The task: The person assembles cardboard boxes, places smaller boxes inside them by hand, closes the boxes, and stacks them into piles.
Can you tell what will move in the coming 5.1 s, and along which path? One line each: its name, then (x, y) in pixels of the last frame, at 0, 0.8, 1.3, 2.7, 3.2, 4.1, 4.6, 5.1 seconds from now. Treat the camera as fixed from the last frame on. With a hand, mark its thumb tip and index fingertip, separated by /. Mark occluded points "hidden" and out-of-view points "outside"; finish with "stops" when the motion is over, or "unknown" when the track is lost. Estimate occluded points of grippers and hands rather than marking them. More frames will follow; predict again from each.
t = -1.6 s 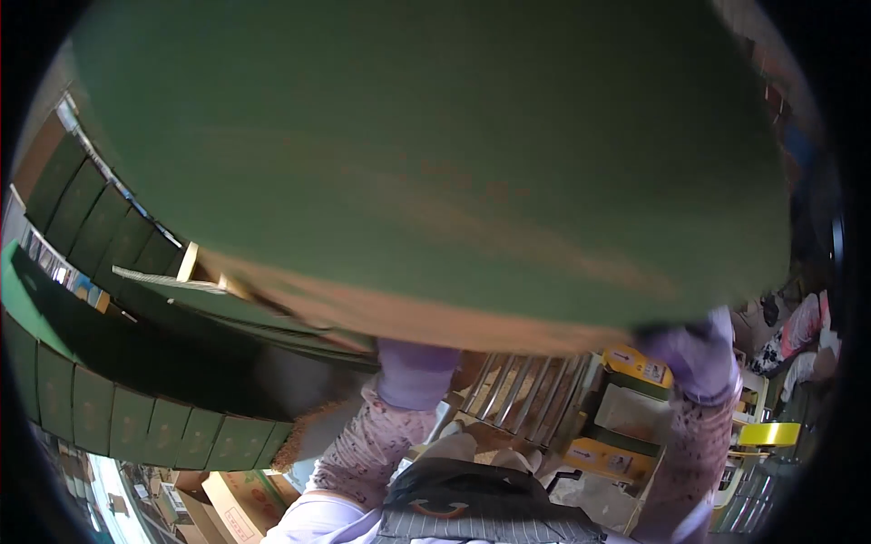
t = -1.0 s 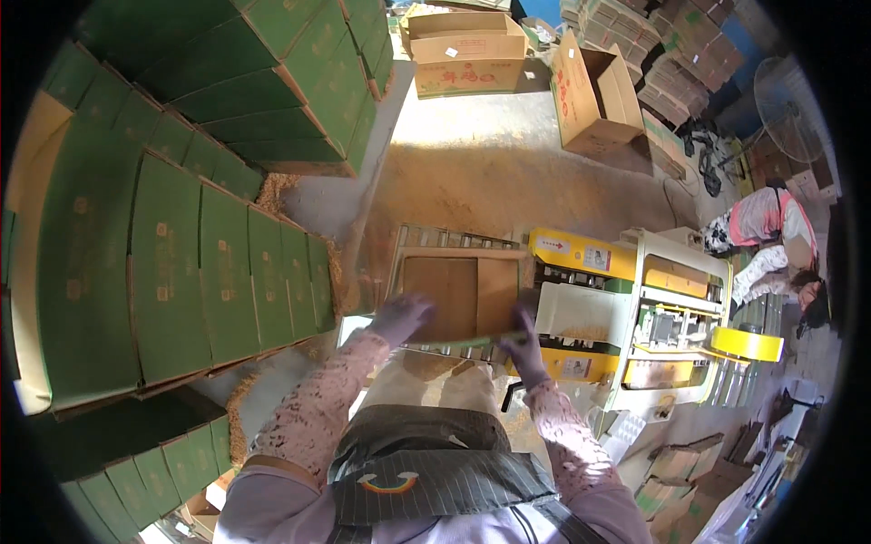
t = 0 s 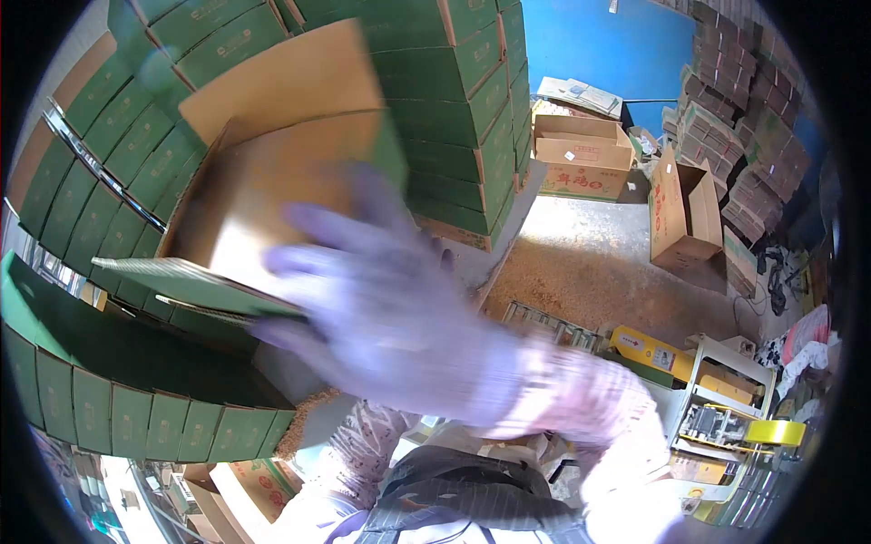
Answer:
green cardboard box: (279, 184) (544, 361) (554, 371) hidden hidden hidden hidden hidden
green cardboard box: (384, 260) (384, 260) (384, 260) (568, 331) (551, 359) (588, 348) hidden hidden
green cardboard box: (407, 283) (407, 283) (407, 283) (407, 283) (407, 283) (350, 264) (531, 373) (531, 365)
left hand: (433, 317)/(444, 287) (523, 352)/(532, 332) (525, 362)/(520, 360) unknown
right hand: (279, 339)/(284, 292) (559, 393)/(585, 372) (563, 385)/(571, 359) (591, 432)/(580, 405) (563, 391)/(584, 374) (376, 372)/(359, 345) (560, 435)/(555, 418) (562, 387)/(576, 360)

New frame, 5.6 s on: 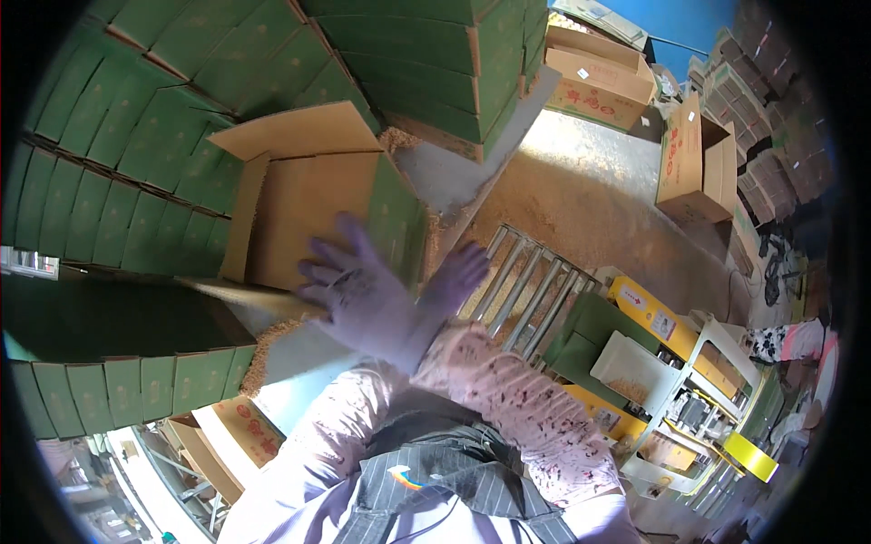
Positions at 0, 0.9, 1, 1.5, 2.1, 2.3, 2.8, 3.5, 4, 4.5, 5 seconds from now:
green cardboard box: (316, 218) (513, 303) (510, 303) (568, 330) hidden hidden hidden hidden hidden hidden hidden
green cardboard box: (377, 246) (377, 246) (377, 246) (377, 246) (515, 317) (509, 302) (526, 310) (615, 340) hidden hidden hidden
green cardboard box: (403, 253) (403, 253) (403, 253) (403, 253) (403, 253) (403, 253) (403, 253) (501, 322) (530, 316) (511, 303) hidden
left hand: (453, 257)/(472, 253) (483, 274)/(487, 245) (473, 307)/(472, 277) (454, 264)/(477, 262) (467, 297)/(465, 288) (479, 312)/(485, 295) (485, 295)/(472, 276) (414, 348)/(411, 352) (519, 294)/(533, 272) (496, 300)/(500, 284) (222, 422)/(223, 418)
right hand: (328, 326)/(308, 293) (550, 317)/(575, 293) (547, 319)/(556, 290) (366, 335)/(364, 285) (535, 383)/(526, 368) (527, 365)/(538, 334) (550, 340)/(552, 314) (531, 378)/(521, 363) (557, 335)/(591, 321) (518, 328)/(533, 301) (254, 337)/(231, 307)

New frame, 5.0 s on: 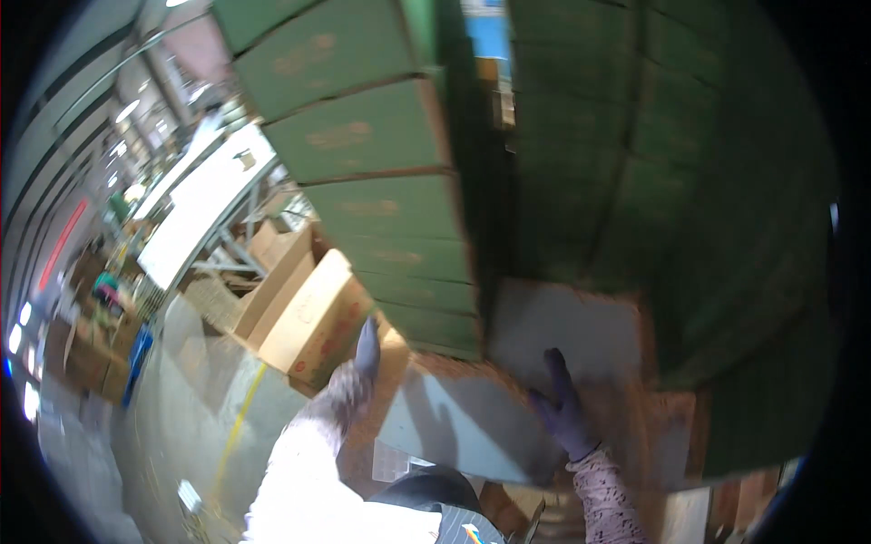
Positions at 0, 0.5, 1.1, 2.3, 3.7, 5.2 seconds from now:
green cardboard box: hidden hidden hidden (771, 148) (795, 113) outside
green cardboard box: (293, 14) outside (741, 31) (806, 348) stops
green cardboard box: (327, 61) (457, 46) (715, 258) (754, 439) stops
green cardboard box: (361, 136) (512, 159) (653, 333) (710, 478) stops
green cardboard box: (388, 208) (526, 235) (615, 377) (674, 480) stops
green cardboard box: (406, 258) (526, 281) (597, 414) (649, 485) stops
green cardboard box: (422, 296) (506, 311) (593, 449) (634, 491) stops
green cardboard box: (438, 335) (504, 347) (574, 465) (629, 499) stops
left hand: (375, 322)/(376, 317) (453, 304)/(459, 299) (562, 445)/(563, 420) (638, 507)/(630, 513) unknown
right hand: (535, 392)/(553, 353) (551, 314)/(554, 305) (688, 433)/(688, 425) outside unknown

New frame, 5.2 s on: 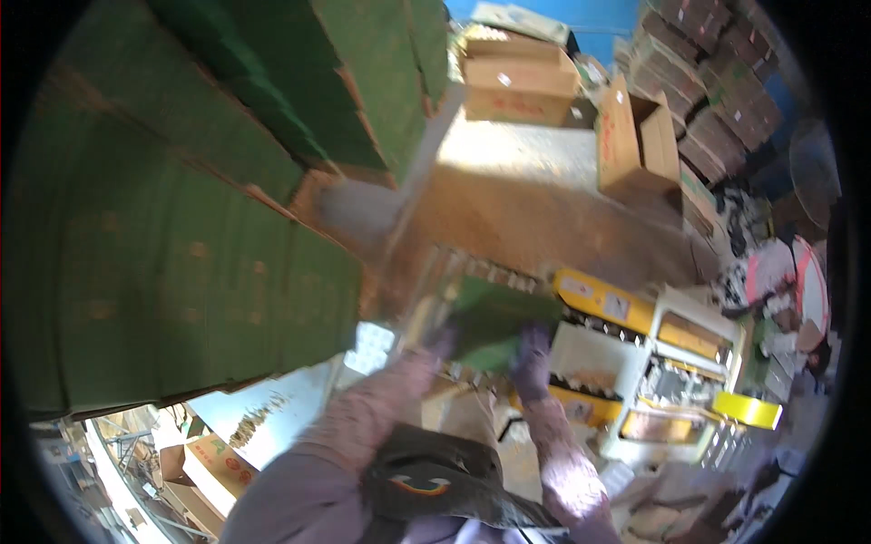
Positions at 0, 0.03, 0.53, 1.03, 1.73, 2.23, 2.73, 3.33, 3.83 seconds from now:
green cardboard box: (34, 258) (34, 258) hidden (471, 307) (477, 324) (574, 338) hidden hidden hidden
green cardboard box: (106, 272) (106, 272) (106, 272) (106, 272) (106, 272) (84, 222) (482, 316) (467, 319) (514, 351)
left hand: (466, 324)/(470, 311) (481, 324)/(485, 311) (297, 282)/(310, 225) (391, 302)/(388, 292) (436, 320)/(434, 304) (412, 318)/(419, 291) (415, 309)/(410, 282) (431, 314)/(431, 292) (446, 288)/(451, 267)

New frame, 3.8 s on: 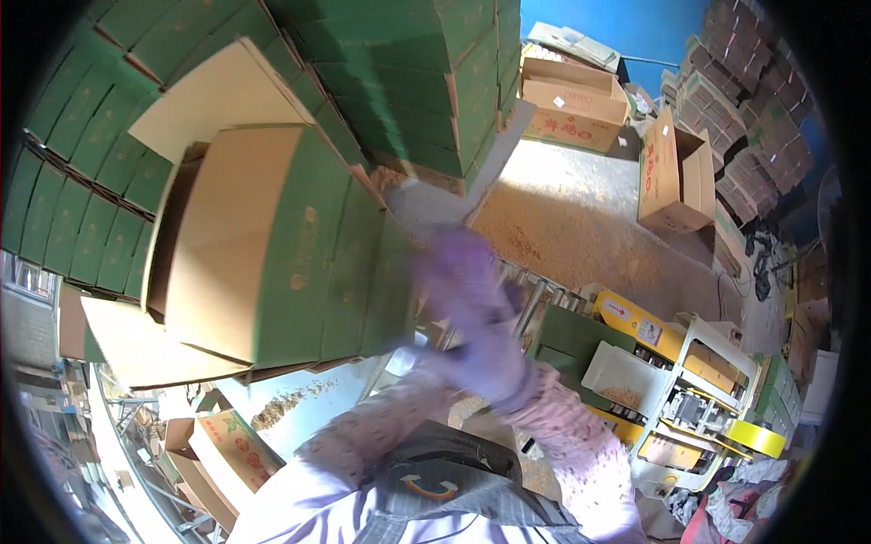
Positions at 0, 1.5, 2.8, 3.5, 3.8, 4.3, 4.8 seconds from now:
green cardboard box: (238, 238) (556, 345) hidden hidden hidden hidden hidden
green cardboard box: (347, 265) (347, 265) (518, 328) (588, 360) hidden hidden hidden
green cardboard box: (377, 279) (377, 279) (377, 279) (326, 260) (489, 302) (513, 328) (527, 333)
left hand: (503, 292)/(507, 273) (518, 335)/(514, 319) (494, 311)/(502, 288) (447, 287)/(453, 269) (433, 305)/(435, 286) (473, 338)/(483, 320) (501, 337)/(500, 326)
right hand: (425, 339)/(436, 270) (544, 355)/(559, 327) (554, 351)/(583, 331) (353, 358)/(332, 327) (545, 388)/(527, 373) (535, 374)/(567, 346) (545, 363)/(551, 336)

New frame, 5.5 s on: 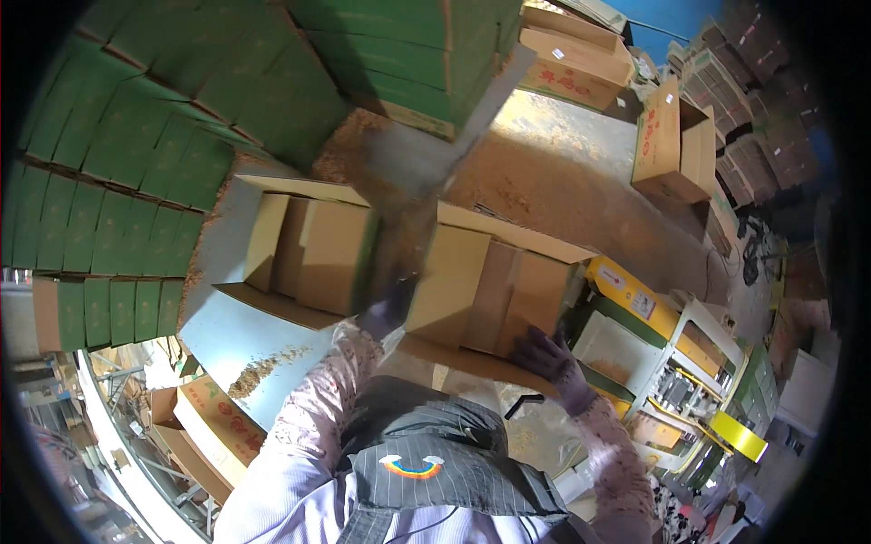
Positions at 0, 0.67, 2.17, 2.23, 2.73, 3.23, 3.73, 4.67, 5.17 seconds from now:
green cardboard box: (493, 296) (517, 289) hidden hidden hidden hidden hidden hidden hidden
green cardboard box: (306, 252) (306, 252) (509, 296) (506, 293) (579, 313) hidden hidden hidden hidden
green cardboard box: hidden hidden hidden hidden hidden outside outside (254, 42) (254, 42)
green cardboard box: hidden hidden hidden hidden hidden (265, 52) (284, 38) (56, 124) (56, 124)
green cardboard box: hidden hidden hidden hidden hidden (292, 95) (311, 84) (263, 214) (263, 214)
green cardboard box: hidden hidden hidden hidden hidden (299, 121) (307, 116) (271, 261) (271, 261)
green cardboard box: hidden hidden hidden hidden hidden (312, 147) (321, 146) (276, 286) (276, 286)
green cardboard box: hidden hidden hidden hidden hidden (322, 175) (330, 173) (282, 306) (282, 306)
left hand: (411, 282)/(421, 275) (461, 300)/(462, 268) (484, 275)/(488, 247) (476, 306)/(484, 277) (511, 285)/(516, 273) (246, 244)/(250, 234) (263, 172)/(276, 161) (359, 361)/(437, 295) unknown
right hand: (530, 375)/(513, 354) (536, 317)/(543, 285) (544, 317)/(575, 297) (540, 315)/(559, 285) (500, 271)/(500, 237) (340, 136)/(342, 119) (359, 132)/(361, 99) unknown

